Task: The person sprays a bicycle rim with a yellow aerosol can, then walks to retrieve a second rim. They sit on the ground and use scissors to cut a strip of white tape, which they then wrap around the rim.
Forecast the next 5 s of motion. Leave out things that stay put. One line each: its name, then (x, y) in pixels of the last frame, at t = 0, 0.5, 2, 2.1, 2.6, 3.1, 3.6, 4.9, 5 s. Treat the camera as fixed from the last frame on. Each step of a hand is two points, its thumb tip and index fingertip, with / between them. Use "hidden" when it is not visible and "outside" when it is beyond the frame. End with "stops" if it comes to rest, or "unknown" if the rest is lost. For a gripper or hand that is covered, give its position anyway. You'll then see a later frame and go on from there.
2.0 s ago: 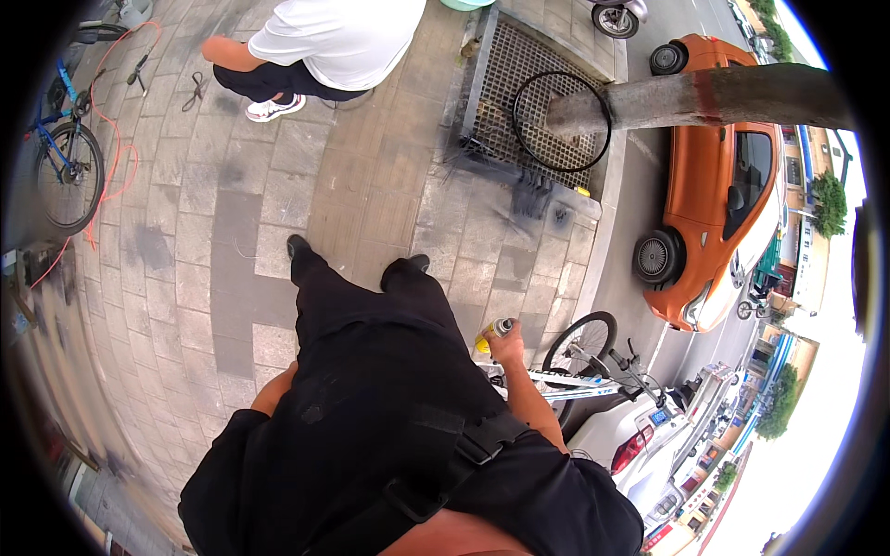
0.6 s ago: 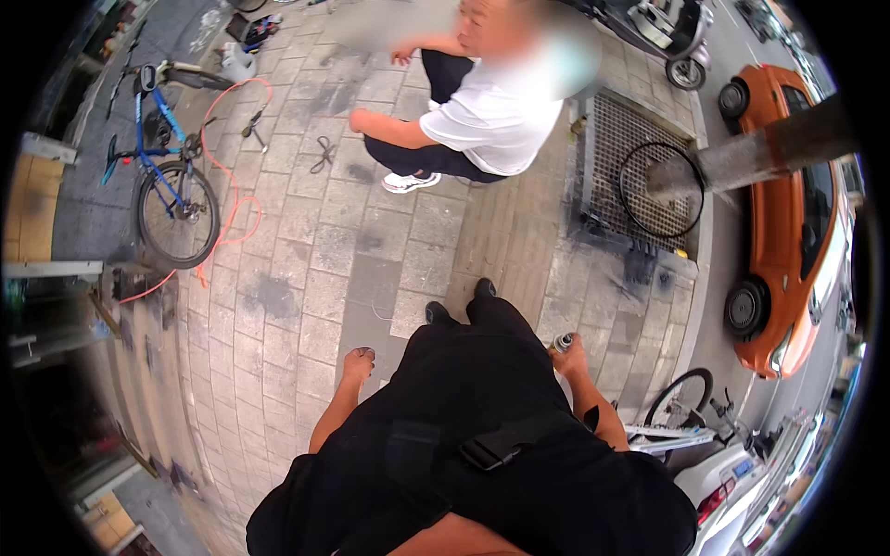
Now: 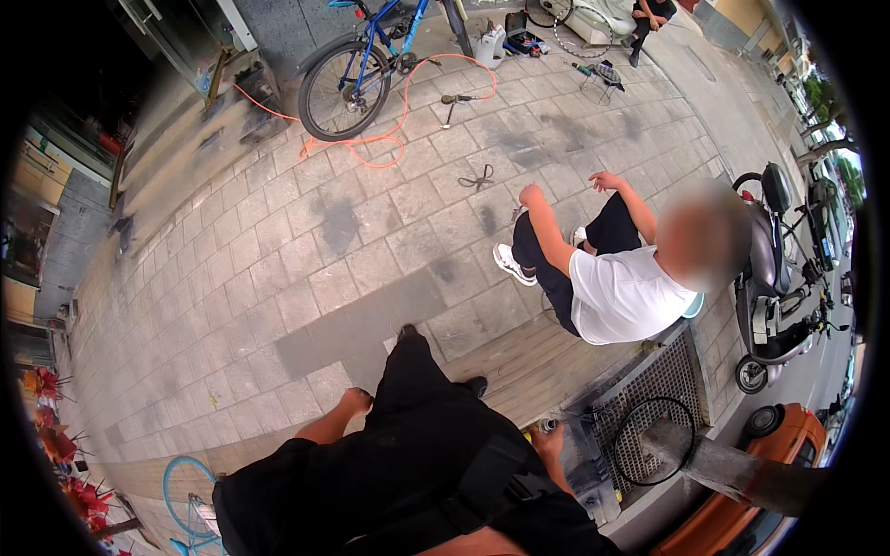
yellow aerosol can: (542, 428) (508, 373) (384, 182) (363, 170) (242, 96) (220, 80) (229, 69) stops
left hand: (368, 403)/(365, 406) (321, 331)/(325, 324) (259, 275)/(259, 276) (237, 249)/(239, 253) (240, 123)/(234, 114) (229, 90)/(221, 92) (235, 74)/(228, 75) (224, 130)/(226, 131) (219, 138)/(223, 137)
right hand: (530, 428)/(552, 421) (500, 375)/(531, 369) (384, 190)/(406, 180) (362, 178)/(383, 168) (247, 111)/(257, 98) (260, 86)/(272, 83) (249, 138)/(259, 147) (230, 203)/(235, 212) (233, 211)/(237, 220)

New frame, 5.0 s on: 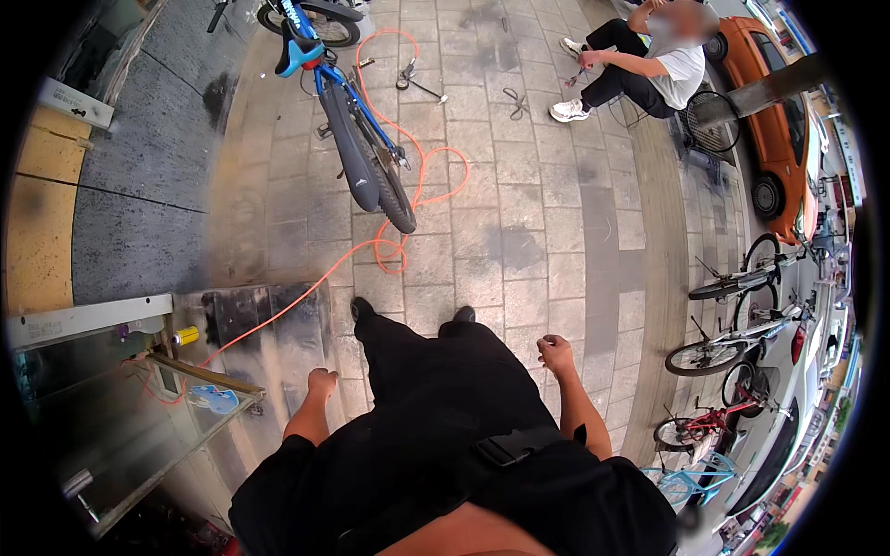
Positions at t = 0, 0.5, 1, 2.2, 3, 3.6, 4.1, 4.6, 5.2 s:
left hand: (336, 377)/(330, 373) (422, 342)/(411, 345) (473, 151)/(460, 151) outside/(388, 0) outside outside outside outside outside
right hand: (535, 344)/(539, 343) (572, 296)/(571, 297) (601, 292)/(601, 293) (549, 24)/(550, 30) outside outside outside outside outside

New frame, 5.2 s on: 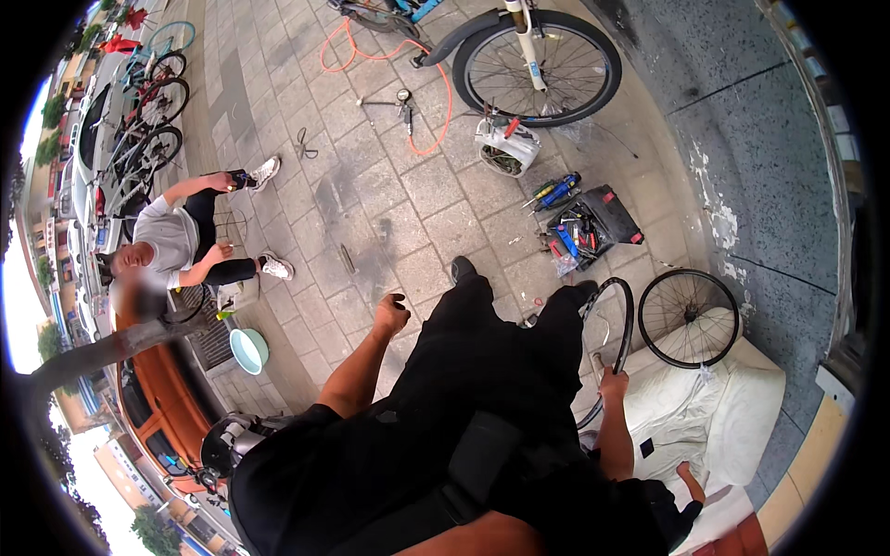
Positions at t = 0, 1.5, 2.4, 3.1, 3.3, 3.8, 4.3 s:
black bicycle rim without spokes: (601, 350) hidden outside outside outside outside outside
left hand: (406, 315)/(403, 302) (242, 143)/(246, 148) (220, 94)/(225, 100) outside outside outside outside
right hand: (608, 364)/(608, 375) (341, 45)/(347, 45) outside outside outside outside outside

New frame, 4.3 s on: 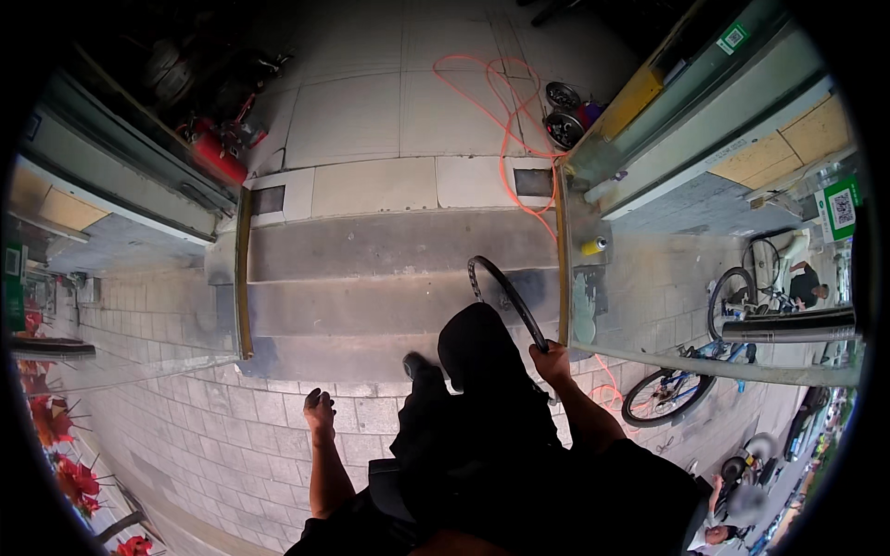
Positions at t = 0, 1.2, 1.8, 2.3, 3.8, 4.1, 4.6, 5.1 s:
black bicycle rim without spokes: (509, 317) (527, 171) (528, 97) (578, 54) (655, 70) (654, 65) (652, 57) (652, 57)
left hand: (326, 394)/(321, 388) (273, 166)/(273, 169) (348, 71)/(348, 74) (419, 22)/(412, 21) outside outside outside (607, 28)/(605, 31)
right hand: (535, 345)/(543, 355) (534, 174)/(534, 193) (526, 111)/(519, 125) (590, 63)/(589, 67) (654, 78)/(657, 90) (578, 45)/(574, 50) outside (513, 2)/(504, 8)

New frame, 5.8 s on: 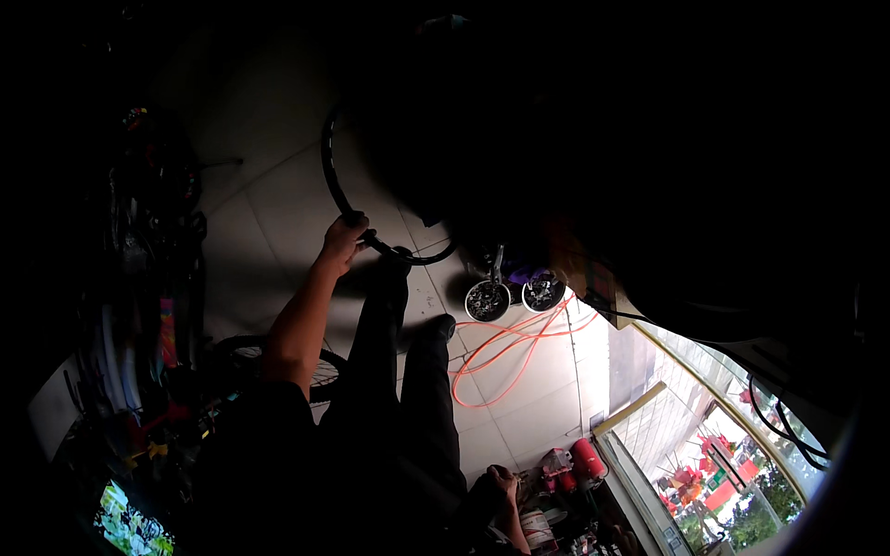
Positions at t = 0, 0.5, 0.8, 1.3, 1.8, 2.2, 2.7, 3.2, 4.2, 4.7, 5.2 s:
left hand: (364, 220)/(364, 215) (499, 164)/(493, 170) (501, 153)/(492, 152) (417, 264)/(412, 249) (431, 408)/(425, 391) (560, 378)/(559, 363) (663, 367)/(659, 355) (631, 367)/(622, 361) (692, 257)/(685, 250) (677, 239)/(672, 233) (700, 159)/(693, 156)
right hand: (490, 468)/(490, 467) (484, 467)/(482, 463) (457, 479)/(451, 475) (422, 485)/(418, 482) (477, 476)/(472, 472) (522, 479)/(517, 477) (598, 449)/(593, 448) (654, 423)/(651, 422) (698, 324)/(696, 326) (717, 244)/(717, 246) (736, 192)/(734, 193)

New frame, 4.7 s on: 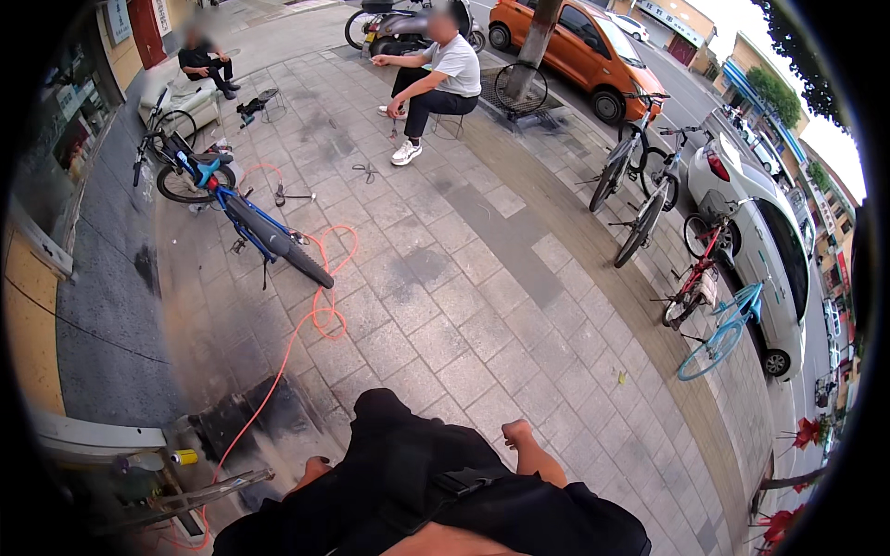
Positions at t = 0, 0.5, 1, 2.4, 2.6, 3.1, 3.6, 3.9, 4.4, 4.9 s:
black spoked bicycle wheel: (174, 133) (174, 133) (174, 133) (174, 133) (174, 133) (174, 133) (174, 133) (174, 133) (181, 136) (196, 121)
left hand: (331, 467)/(328, 459) (346, 314)/(342, 315) (355, 234)/(349, 242) (295, 167)/(293, 168) (285, 143)/(287, 147) (222, 122)/(221, 130) (264, 119)/(266, 120) (228, 120)/(230, 127) (220, 129)/(218, 134) (209, 126)/(207, 131)
right hand: (506, 431)/(505, 435) (515, 303)/(515, 307) (489, 199)/(490, 203) (329, 90)/(331, 93) (294, 78)/(296, 81) (247, 76)/(250, 78) (207, 97)/(208, 99) (193, 108)/(194, 110) (173, 129)/(176, 129) (186, 122)/(187, 122)

